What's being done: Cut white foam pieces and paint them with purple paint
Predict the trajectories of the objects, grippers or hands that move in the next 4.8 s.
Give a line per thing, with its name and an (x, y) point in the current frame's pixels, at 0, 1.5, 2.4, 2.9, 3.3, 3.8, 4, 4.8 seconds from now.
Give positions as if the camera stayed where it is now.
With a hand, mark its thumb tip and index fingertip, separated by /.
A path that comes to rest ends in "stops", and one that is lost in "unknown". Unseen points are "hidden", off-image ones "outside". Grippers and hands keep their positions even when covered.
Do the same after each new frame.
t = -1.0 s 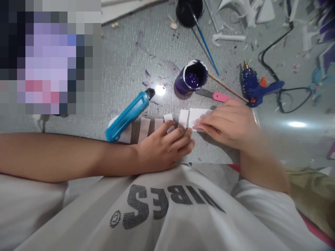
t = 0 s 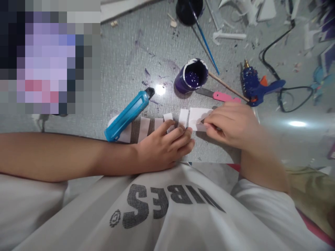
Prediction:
left hand: (179, 154)/(192, 140) (177, 156)/(190, 142) (173, 158)/(187, 141) (173, 157)/(185, 140) (173, 157)/(185, 139) (176, 155)/(186, 140) (177, 152)/(186, 140) (178, 152)/(186, 140)
right hand: (205, 120)/(206, 128) (201, 126)/(199, 131) (193, 128)/(188, 121) (194, 127)/(190, 121) (193, 130)/(190, 121) (192, 130)/(189, 125) (197, 125)/(191, 124) (201, 116)/(198, 123)

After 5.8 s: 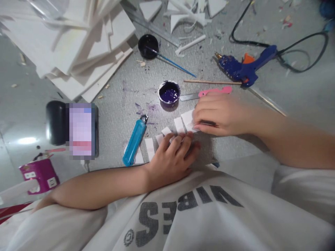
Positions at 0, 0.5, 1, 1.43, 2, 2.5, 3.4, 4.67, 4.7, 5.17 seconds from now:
right hand: (193, 126)/(195, 128) (194, 127)/(191, 124) (189, 126)/(188, 121) (194, 120)/(195, 122) (196, 119)/(195, 125) (197, 122)/(203, 127) (196, 123)/(198, 127) (198, 121)/(192, 128) (198, 121)/(193, 128) (201, 120)/(200, 126)

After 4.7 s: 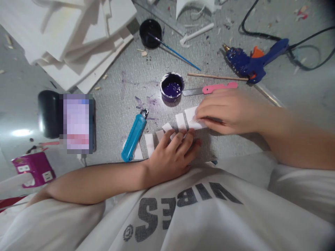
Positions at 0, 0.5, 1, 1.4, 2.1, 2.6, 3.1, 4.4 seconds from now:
right hand: (200, 117)/(194, 124) (203, 117)/(201, 123) (203, 118)/(201, 125) (202, 122)/(199, 126) (201, 118)/(202, 125) (198, 120)/(203, 124) (197, 121)/(201, 126) (202, 123)/(200, 124)

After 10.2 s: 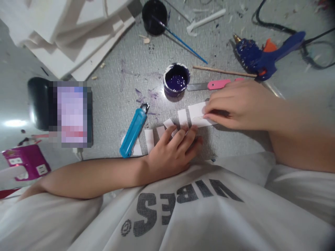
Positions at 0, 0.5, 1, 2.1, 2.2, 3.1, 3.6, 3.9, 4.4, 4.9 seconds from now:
right hand: (205, 110)/(207, 117) (206, 114)/(208, 122) (208, 113)/(208, 119) (206, 111)/(207, 119) (207, 111)/(207, 119) (206, 110)/(206, 117) (208, 110)/(210, 117) (206, 111)/(209, 119) (203, 115)/(203, 122) (207, 118)/(201, 123)

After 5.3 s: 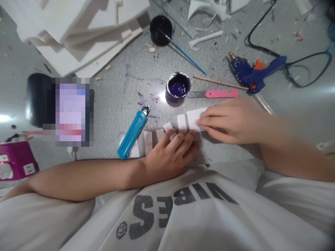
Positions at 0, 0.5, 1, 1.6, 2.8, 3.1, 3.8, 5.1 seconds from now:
left hand: (188, 158)/(198, 143) (187, 159)/(198, 143) (188, 157)/(197, 143) (188, 157)/(197, 143) (189, 149)/(191, 145) (189, 148)/(190, 145) stops
right hand: (204, 125)/(197, 127) (203, 127)/(193, 128) (201, 128)/(192, 127) (200, 127)/(192, 125) (201, 121)/(205, 125) (204, 119)/(198, 124) stops

